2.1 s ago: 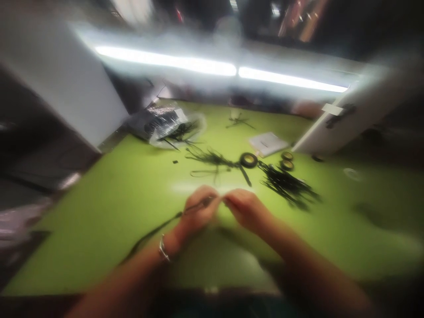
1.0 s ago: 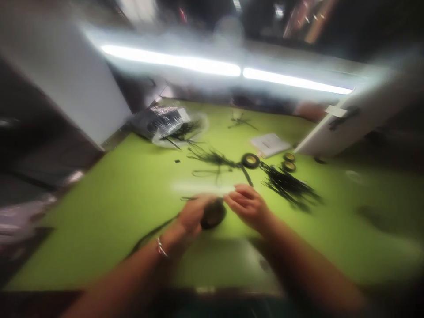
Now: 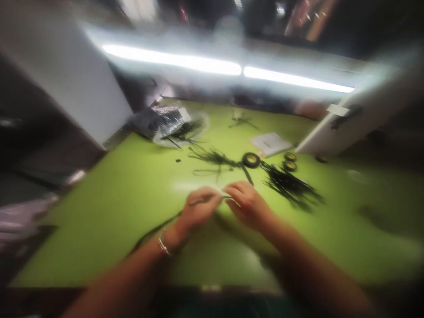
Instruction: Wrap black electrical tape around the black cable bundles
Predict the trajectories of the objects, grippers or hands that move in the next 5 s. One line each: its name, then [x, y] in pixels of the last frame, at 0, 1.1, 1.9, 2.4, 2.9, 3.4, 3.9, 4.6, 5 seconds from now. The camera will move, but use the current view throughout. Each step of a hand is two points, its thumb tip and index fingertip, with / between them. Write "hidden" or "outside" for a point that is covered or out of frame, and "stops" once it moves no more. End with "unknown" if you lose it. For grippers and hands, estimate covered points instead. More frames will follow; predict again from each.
left hand: [223, 197]/[222, 200] [222, 193]/[222, 201] [226, 197]/[225, 200] [222, 199]/[224, 199] [221, 203]/[219, 208] [223, 193]/[217, 204] [224, 197]/[224, 201] [223, 194]/[221, 201] [226, 199]/[223, 188]
right hand: [229, 198]/[223, 198] [232, 196]/[225, 193] [234, 195]/[229, 195] [229, 198]/[226, 204] [234, 193]/[231, 198] [228, 199]/[223, 201] [229, 199]/[230, 204] [231, 197]/[226, 194] [229, 197]/[226, 201]

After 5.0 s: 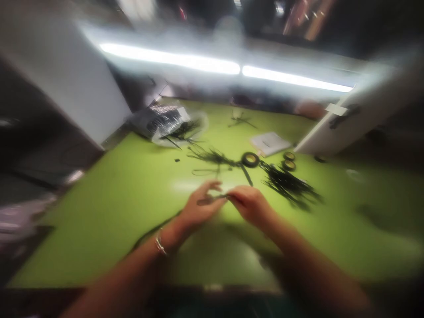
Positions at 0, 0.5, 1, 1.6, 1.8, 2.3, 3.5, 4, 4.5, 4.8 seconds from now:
left hand: [225, 199]/[222, 188] [227, 206]/[228, 195] [220, 190]/[220, 197] [227, 198]/[224, 195] [226, 197]/[223, 197] [221, 196]/[219, 199] [221, 197]/[224, 195] [220, 195]/[222, 195] [223, 195]/[221, 194] [224, 196]/[225, 194]
right hand: [228, 197]/[225, 201] [236, 190]/[233, 193] [232, 195]/[224, 191] [231, 195]/[229, 198] [231, 194]/[229, 198] [227, 198]/[224, 198] [232, 194]/[234, 199] [232, 194]/[226, 194] [228, 197]/[225, 202] [236, 191]/[230, 190]

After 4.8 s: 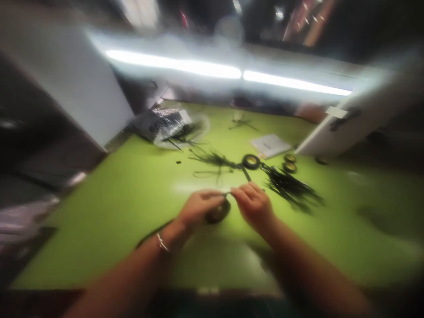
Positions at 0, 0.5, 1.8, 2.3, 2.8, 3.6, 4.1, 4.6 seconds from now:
folded thin black cable: [227, 193] [225, 196] [222, 200] [228, 194] [223, 198] [244, 240] hidden hidden
left hand: [226, 198]/[226, 196] [222, 198]/[222, 200] [221, 201]/[224, 201] [227, 203]/[228, 191] [225, 198]/[224, 202] [247, 251]/[250, 247] outside [241, 308]/outside
right hand: [238, 193]/[231, 192] [230, 199]/[226, 198] [230, 203]/[221, 200] [232, 196]/[229, 199] [231, 199]/[227, 204] [250, 244]/[252, 256] unknown

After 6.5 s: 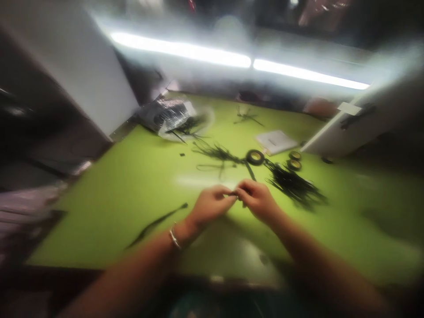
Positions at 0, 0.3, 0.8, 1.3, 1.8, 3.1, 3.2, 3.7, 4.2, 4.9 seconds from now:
black electrical tape roll: hidden [224, 208] [216, 201] [219, 204] [222, 206] stops
looped thin black cable: [214, 167] [214, 167] [214, 167] [211, 171] [210, 186] [208, 186] [206, 186] [209, 187] [228, 172] [212, 185]
left hand: [238, 197]/[236, 196] [233, 191]/[234, 195] [225, 183]/[222, 185] [230, 187]/[226, 189] [232, 191]/[229, 189] [234, 189]/[232, 194] [233, 188]/[231, 192] [235, 188]/[233, 193] [233, 192]/[231, 195] [235, 193]/[232, 192]
right hand: [235, 190]/[238, 197] [231, 186]/[234, 192] [234, 166]/[231, 166] [236, 188]/[233, 187] [240, 191]/[237, 195] [239, 193]/[237, 198] [249, 183]/[241, 185] [238, 193]/[237, 191] [251, 184]/[250, 188] [238, 194]/[236, 197]

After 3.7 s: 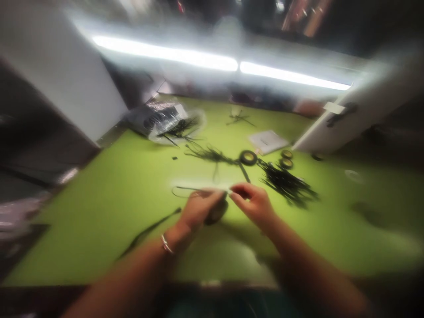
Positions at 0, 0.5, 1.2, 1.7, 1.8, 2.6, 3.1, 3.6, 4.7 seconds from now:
looped thin black cable: [201, 190] [220, 174] [205, 188] [202, 188] [202, 188] [204, 189] [204, 192] [205, 193] [207, 194]
left hand: [227, 190]/[226, 195] [226, 194]/[224, 197] [227, 195]/[225, 194] [227, 192]/[226, 197] [227, 193]/[227, 196] [223, 192]/[223, 197] [227, 194]/[226, 201] [222, 195]/[221, 199] [224, 201]/[225, 199]
right hand: [230, 194]/[230, 193] [243, 185]/[242, 189] [231, 196]/[228, 198] [230, 196]/[229, 189] [230, 196]/[227, 192] [234, 194]/[230, 192] [231, 199]/[226, 202] [231, 200]/[227, 197] [233, 197]/[228, 199]

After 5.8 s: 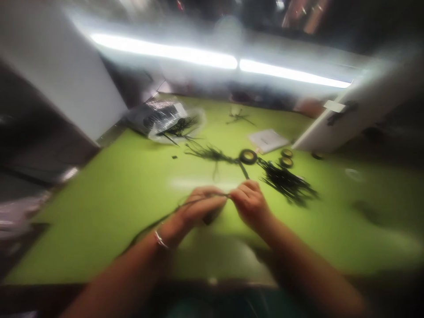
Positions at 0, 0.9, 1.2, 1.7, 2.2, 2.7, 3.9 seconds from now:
looped thin black cable: [209, 196] [213, 196] [211, 196] [211, 196] [216, 200] [215, 195] [219, 194]

